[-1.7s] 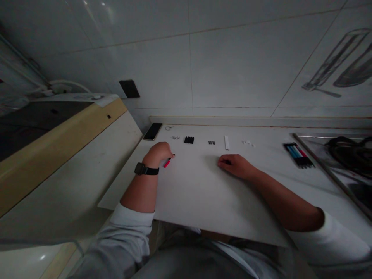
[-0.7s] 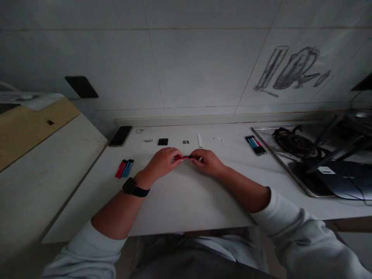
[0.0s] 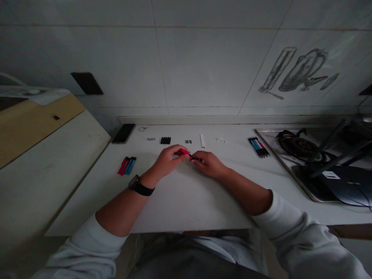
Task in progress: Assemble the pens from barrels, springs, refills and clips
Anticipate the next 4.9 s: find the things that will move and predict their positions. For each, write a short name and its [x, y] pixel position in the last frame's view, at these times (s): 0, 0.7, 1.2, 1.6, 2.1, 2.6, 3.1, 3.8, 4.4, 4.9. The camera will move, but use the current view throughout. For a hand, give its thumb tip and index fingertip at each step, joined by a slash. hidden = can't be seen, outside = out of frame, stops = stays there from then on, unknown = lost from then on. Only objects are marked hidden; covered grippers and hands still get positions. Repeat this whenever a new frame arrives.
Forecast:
red pen barrel: [184, 152] [168, 140] [183, 151] [182, 152] [188, 156] [189, 157] [192, 155] [214, 142] [211, 158] hidden
black pen clip: [195, 158] [174, 147] hidden hidden hidden hidden hidden [221, 145] hidden hidden
small white pen cam: [217, 139] hidden hidden hidden [194, 154] [193, 155] hidden hidden hidden hidden
left hand: [188, 155]/[189, 154] [169, 137]/[171, 137] [183, 155]/[184, 154] [183, 154]/[184, 153] [188, 160]/[189, 159] [188, 162]/[190, 160] [189, 161]/[189, 159] [186, 159]/[187, 154] [184, 160]/[186, 157] [167, 147]/[169, 142]
right hand: [192, 161]/[192, 163] [204, 146]/[201, 148] [227, 142]/[228, 141] [232, 138]/[231, 138] [195, 154]/[195, 154] [194, 156]/[192, 156] [192, 156]/[192, 155] [211, 145]/[211, 143] [208, 162]/[207, 161] [201, 156]/[199, 157]

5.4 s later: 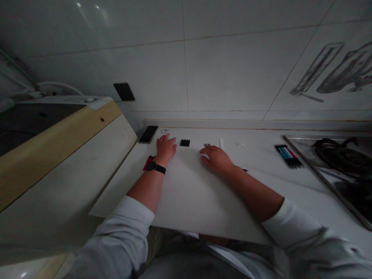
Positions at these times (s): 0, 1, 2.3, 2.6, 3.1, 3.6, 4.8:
black pen grip section: [189, 143] [193, 145] [214, 151] [213, 153] [212, 156] stops
silver pen tip: hidden [173, 141] [203, 151] [204, 153] stops
left hand: [176, 145]/[176, 139] [177, 140]/[177, 140] [205, 152]/[203, 150] [204, 152]/[203, 154] stops
right hand: [202, 157]/[200, 153] [195, 147]/[192, 146] [215, 153]/[212, 149] [215, 157]/[212, 153] stops

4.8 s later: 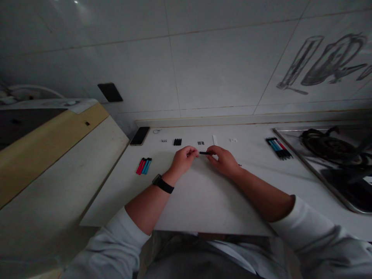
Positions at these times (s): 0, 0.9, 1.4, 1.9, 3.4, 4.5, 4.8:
black pen grip section: [206, 153] [205, 153] [202, 157] [196, 147] [199, 152] [199, 156] [199, 155]
small pen spring: hidden hidden [203, 143] [203, 143] [207, 151] [204, 155] hidden
left hand: [197, 152]/[198, 153] [196, 152]/[197, 154] [201, 159]/[201, 157] [193, 150]/[194, 151] [198, 155]/[198, 153] [202, 160]/[204, 158] [202, 159]/[203, 157]
right hand: [207, 156]/[206, 153] [207, 156]/[206, 154] [206, 157]/[205, 157] [208, 145]/[204, 143] [210, 151]/[207, 151] [204, 157]/[202, 156] [204, 157]/[202, 156]

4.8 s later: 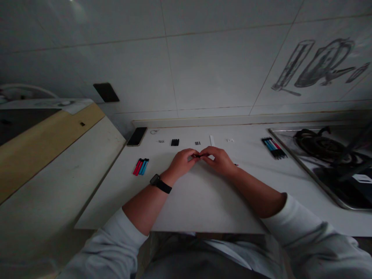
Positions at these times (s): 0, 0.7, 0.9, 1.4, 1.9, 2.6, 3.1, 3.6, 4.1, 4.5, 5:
white pen refill: hidden [213, 141] [214, 142] [216, 142] [217, 145] [210, 148] [204, 151] [203, 154] [205, 156] [206, 156] [206, 150]
right hand: [202, 158]/[199, 156] [219, 149]/[214, 146] [219, 149]/[215, 148] [220, 149]/[215, 149] [219, 152]/[216, 153] [212, 157]/[210, 158] [209, 151]/[206, 152] [208, 153]/[203, 155] [204, 158]/[198, 155] [208, 161]/[196, 154] [219, 156]/[222, 155]

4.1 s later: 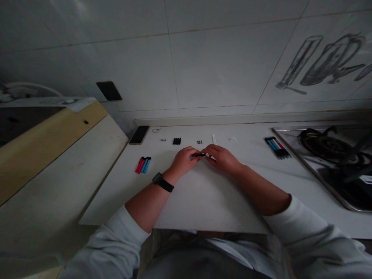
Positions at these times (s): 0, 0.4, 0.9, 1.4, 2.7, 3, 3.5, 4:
red pen barrel: [226, 163] [226, 163] [226, 163] [219, 147] [210, 155] stops
left hand: [202, 158]/[202, 156] [202, 158]/[203, 157] [199, 154]/[201, 154] [197, 153]/[198, 152] [199, 155]/[200, 160] [200, 154]/[200, 151] [198, 152]/[197, 151] [197, 151]/[197, 156]
right hand: [206, 157]/[201, 154] [210, 160]/[198, 152] [222, 155]/[224, 155] [217, 148]/[217, 148] [209, 155]/[207, 156] [208, 154]/[206, 155] stops

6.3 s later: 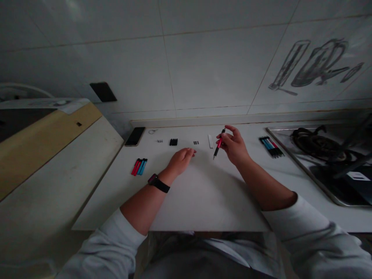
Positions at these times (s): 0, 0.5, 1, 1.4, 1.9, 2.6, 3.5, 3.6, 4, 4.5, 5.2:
red pen barrel: [220, 143] [223, 141] [227, 138] [244, 129] [281, 124] [264, 140] hidden hidden hidden hidden hidden
black pen clip: [223, 132] [227, 130] [231, 127] [252, 118] hidden hidden hidden hidden hidden hidden hidden
black pen grip section: [216, 152] [219, 150] [223, 147] [237, 137] [272, 131] hidden hidden hidden hidden hidden hidden
silver pen tip: [213, 158] [217, 157] [220, 154] [233, 144] [265, 134] hidden hidden hidden hidden hidden hidden
right hand: [222, 134]/[224, 129] [225, 132]/[229, 129] [229, 129]/[233, 127] [249, 119]/[255, 118] [291, 115]/[299, 115] [261, 133]/[263, 130] [259, 140]/[260, 138] [259, 140]/[260, 138] [269, 138]/[267, 137] [259, 140]/[258, 137] [258, 136]/[257, 133]

